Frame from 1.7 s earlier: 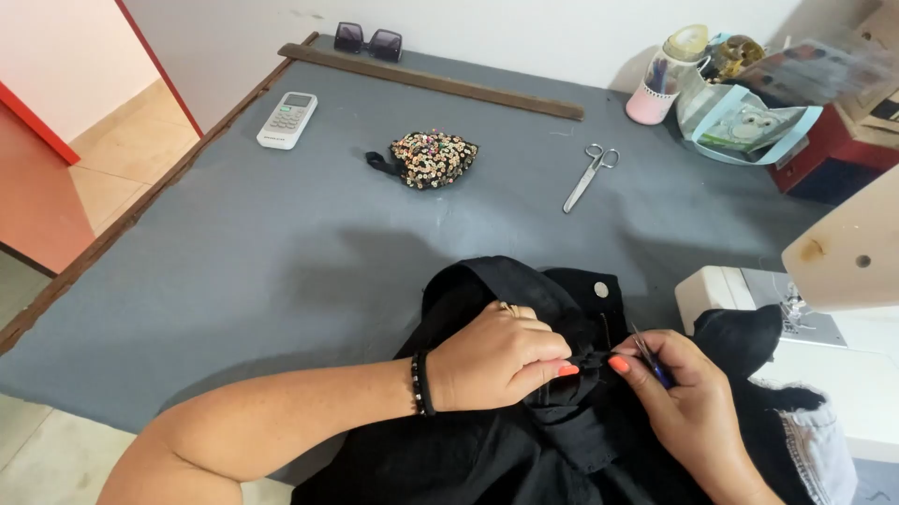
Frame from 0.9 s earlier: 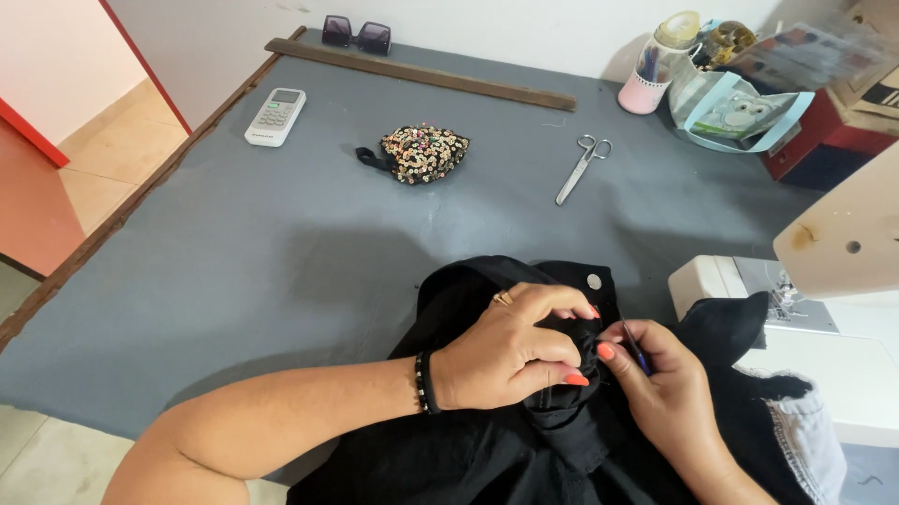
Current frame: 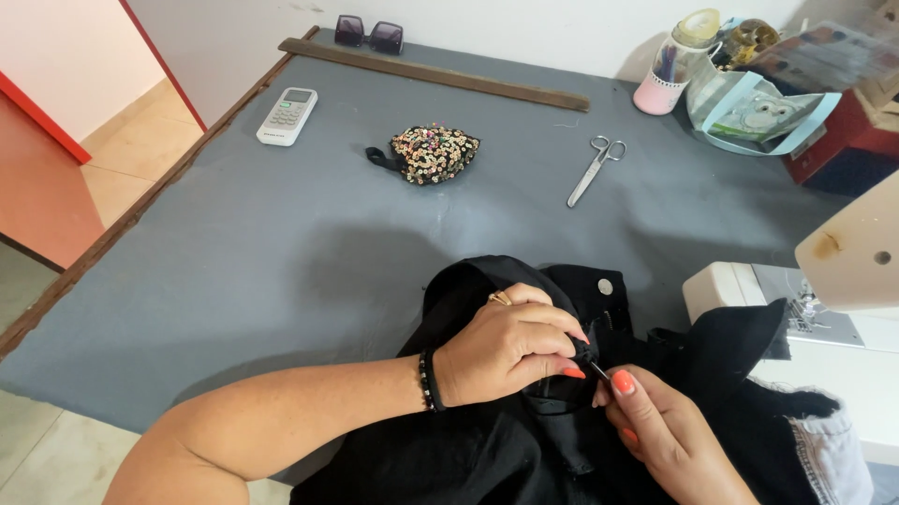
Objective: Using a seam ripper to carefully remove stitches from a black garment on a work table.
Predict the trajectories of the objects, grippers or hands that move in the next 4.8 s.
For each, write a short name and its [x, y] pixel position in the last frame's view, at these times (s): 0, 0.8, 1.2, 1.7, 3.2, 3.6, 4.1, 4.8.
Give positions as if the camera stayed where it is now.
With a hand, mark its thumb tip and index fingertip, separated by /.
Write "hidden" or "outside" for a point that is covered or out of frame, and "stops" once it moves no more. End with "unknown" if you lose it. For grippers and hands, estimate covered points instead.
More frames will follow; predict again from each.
blue-handled thread snips: [607, 382] [606, 373] [674, 370] [636, 382] [655, 384] [647, 383] [651, 372] [637, 391]
left hand: [577, 365]/[571, 359] [590, 373]/[579, 371] [596, 371]/[562, 368] [589, 389]/[542, 369] [587, 354]/[548, 376] [581, 377]/[564, 377] [598, 381]/[578, 387] [580, 361]/[579, 358]
right hand: [620, 373]/[598, 412] [616, 370]/[612, 413] [688, 382]/[636, 351] [601, 382]/[596, 363] [617, 377]/[632, 394] [611, 385]/[620, 391] [615, 373]/[613, 368] [646, 377]/[636, 421]

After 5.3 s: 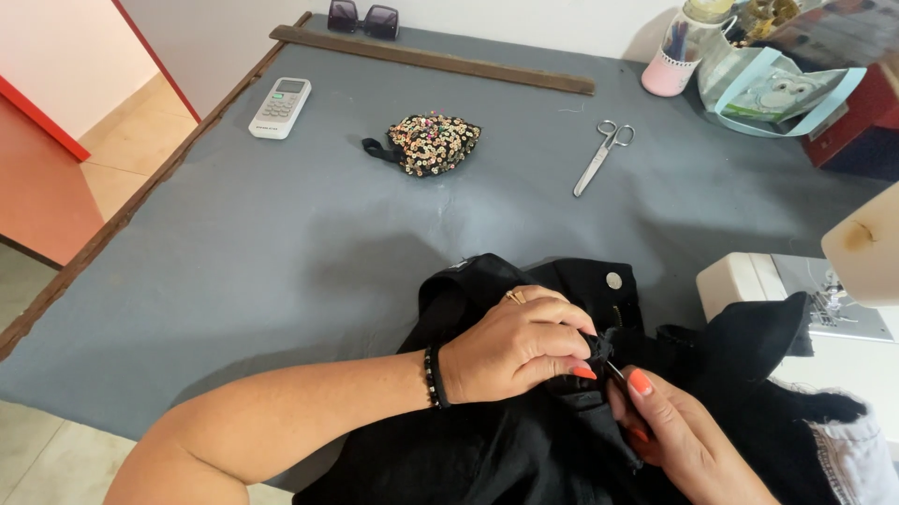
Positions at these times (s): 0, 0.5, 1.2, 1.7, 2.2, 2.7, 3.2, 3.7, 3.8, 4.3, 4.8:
blue-handled thread snips: [628, 393] [617, 388] [639, 385] [661, 390] [655, 389] [671, 383] [659, 372] [632, 398] [629, 395] [624, 391] [618, 378]
left hand: [584, 368]/[581, 361] [590, 372]/[582, 365] [590, 370]/[576, 360] [582, 356]/[552, 379] [592, 392]/[552, 381] [583, 392]/[548, 383] [609, 401]/[599, 397] [592, 366]/[588, 362] [592, 367]/[584, 364] [595, 371]/[588, 367] [602, 369]/[596, 366]
right hand: [632, 374]/[639, 430] [623, 380]/[636, 427] [654, 379]/[639, 419] [610, 389]/[615, 370] [604, 401]/[603, 386] [622, 383]/[619, 378] [614, 370]/[618, 364] [645, 382]/[640, 440] [643, 379]/[645, 444] [635, 375]/[636, 435] [629, 371]/[629, 424]

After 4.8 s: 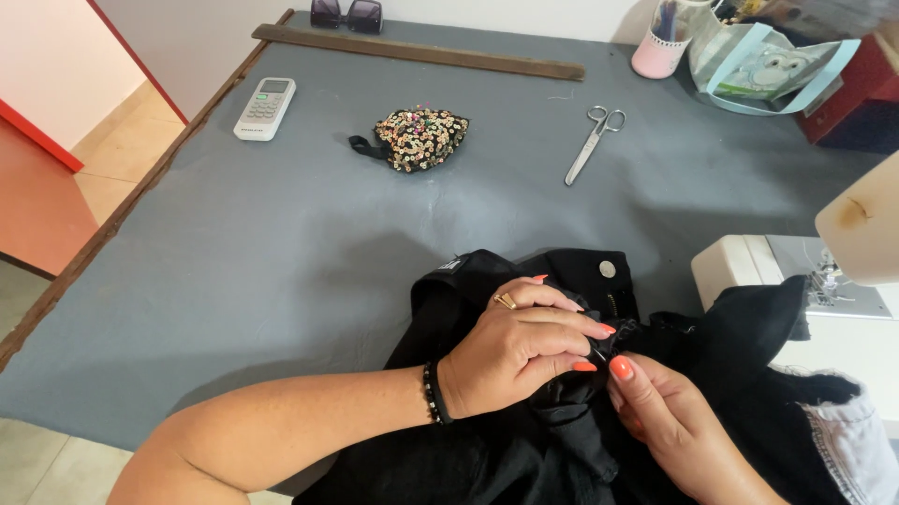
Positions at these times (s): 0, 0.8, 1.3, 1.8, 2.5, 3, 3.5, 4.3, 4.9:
blue-handled thread snips: [611, 369] [651, 370] [635, 376] [639, 382] [655, 383] [719, 374] [768, 358] [763, 368] [719, 362]
left hand: [592, 361]/[587, 358] [575, 359]/[559, 364] [569, 354]/[567, 356] [578, 370]/[560, 371] [575, 366]/[562, 378] [584, 398]/[623, 355] [559, 321]/[564, 298] [513, 253]/[523, 283] [561, 400]/[503, 381]
right hand: [622, 361]/[624, 414] [593, 378]/[613, 357] [589, 379]/[599, 373] [596, 389]/[604, 381] [614, 382]/[617, 385] [678, 370]/[668, 335] [719, 344]/[715, 323] [694, 363]/[685, 340] [500, 504]/[495, 458]

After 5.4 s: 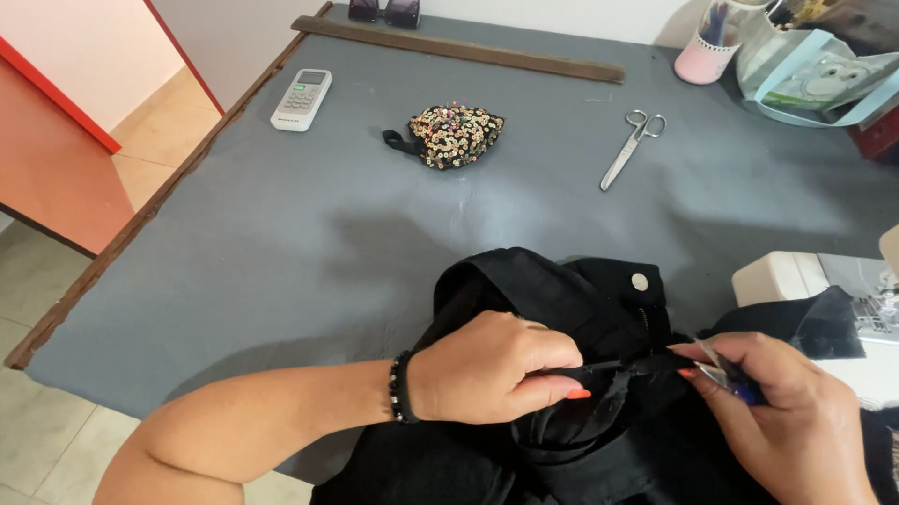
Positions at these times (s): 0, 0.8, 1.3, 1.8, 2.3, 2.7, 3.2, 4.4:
blue-handled thread snips: [732, 379] [745, 376] [673, 441] [689, 371] [647, 435] [655, 432] [645, 418] [684, 397]
left hand: [579, 388]/[548, 383] [558, 373]/[574, 357] [585, 370]/[578, 369] [603, 382]/[605, 380] [605, 387]/[604, 385] [603, 384]/[603, 389] [599, 384]/[599, 387] [592, 376]/[590, 379]
right hand: [690, 374]/[691, 358] [696, 360]/[696, 347] [666, 424]/[631, 420] [673, 372]/[659, 345] [667, 432]/[622, 467] [665, 417]/[632, 474] [655, 408]/[642, 465] [633, 397]/[644, 377]

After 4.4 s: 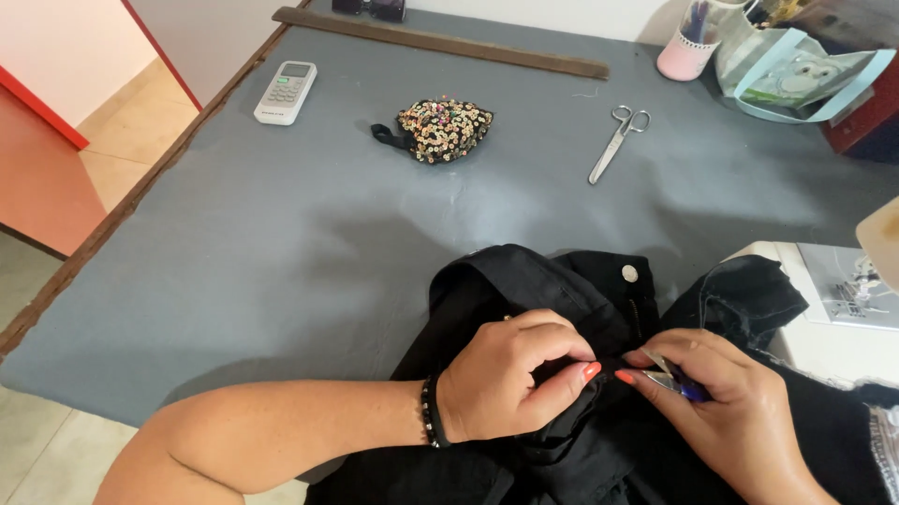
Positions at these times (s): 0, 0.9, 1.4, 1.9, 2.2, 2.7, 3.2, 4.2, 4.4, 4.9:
black denim garment: [590, 415] [602, 415] [608, 419] [605, 417] [605, 417] [590, 416] [591, 406] [583, 404] [585, 409] [585, 416]
blue-handled thread snips: [676, 382] [727, 372] [688, 412] [672, 434] [664, 435] [635, 452] [644, 327] [657, 335] stops
left hand: [589, 364]/[587, 367] [607, 381]/[576, 366] [625, 412]/[559, 364] [549, 339]/[558, 374] [552, 334]/[558, 368] [563, 346]/[578, 339] [549, 328]/[543, 370] [579, 348]/[577, 350] [577, 346]/[565, 360] [597, 371]/[599, 369]
right hand: [627, 384]/[636, 364] [685, 363]/[691, 350] [640, 414]/[649, 397] [674, 396]/[636, 395] [660, 405]/[632, 398] [647, 422]/[609, 403] [606, 350]/[610, 334] [614, 354]/[616, 327] [608, 349]/[616, 330] [616, 344]/[610, 327]

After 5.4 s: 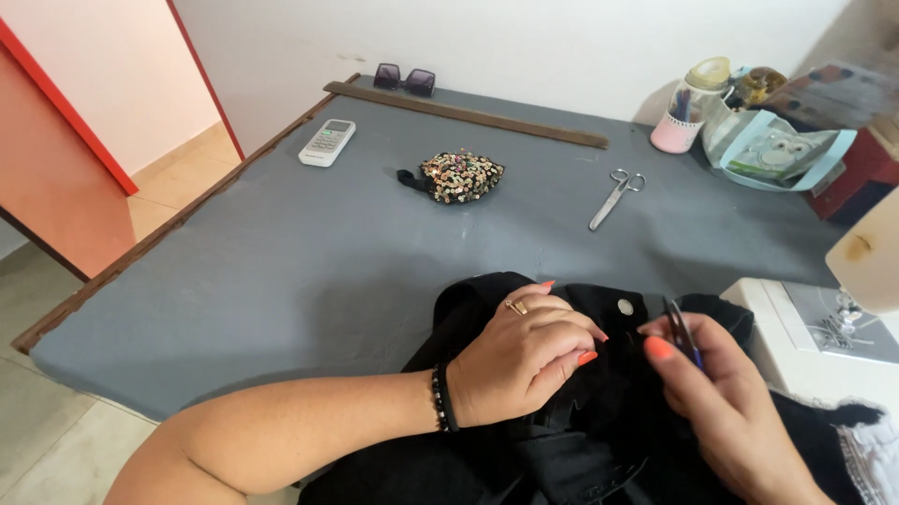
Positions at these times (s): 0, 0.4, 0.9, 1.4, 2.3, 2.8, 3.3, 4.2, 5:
black denim garment: [579, 418] [575, 413] [569, 418] [579, 428] [601, 438] [588, 419] [579, 414] [567, 410] [580, 443]
blue-handled thread snips: [683, 338] [631, 379] [682, 380] [688, 349] [698, 348] [704, 342] [678, 381] [748, 368] [653, 382]
left hand: [578, 351]/[588, 356] [581, 351]/[580, 358] [579, 344]/[580, 344] [582, 392]/[593, 369] [602, 395]/[637, 400] [593, 356]/[576, 345] [592, 364]/[588, 358] [575, 349]/[579, 302] [592, 406]/[546, 392]
right hand: [658, 346]/[647, 340] [644, 367]/[642, 427] [610, 410]/[637, 363] [647, 360]/[647, 336] [649, 373]/[654, 343] [654, 359]/[662, 330] [632, 389]/[634, 369] [676, 372]/[672, 336] [615, 389]/[615, 404]

